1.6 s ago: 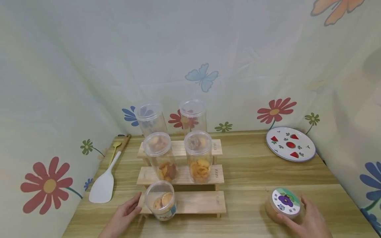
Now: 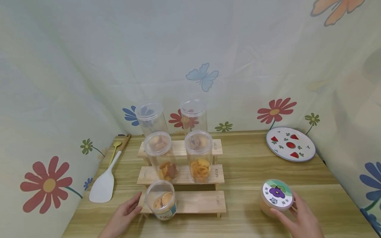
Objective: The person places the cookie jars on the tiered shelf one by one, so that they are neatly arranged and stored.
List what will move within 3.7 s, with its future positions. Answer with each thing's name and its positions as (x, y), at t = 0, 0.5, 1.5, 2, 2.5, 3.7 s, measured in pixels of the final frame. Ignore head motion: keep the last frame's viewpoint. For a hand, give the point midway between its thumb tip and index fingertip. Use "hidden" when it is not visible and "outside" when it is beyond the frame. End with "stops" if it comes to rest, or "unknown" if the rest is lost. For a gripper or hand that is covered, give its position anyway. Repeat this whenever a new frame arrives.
short cookie jar with purple flower lid: (276, 198) (267, 196) (230, 200) (214, 201) (206, 201) (203, 199)
right hand: (273, 196) (264, 195) (228, 197) (213, 198) (205, 197) (202, 196)

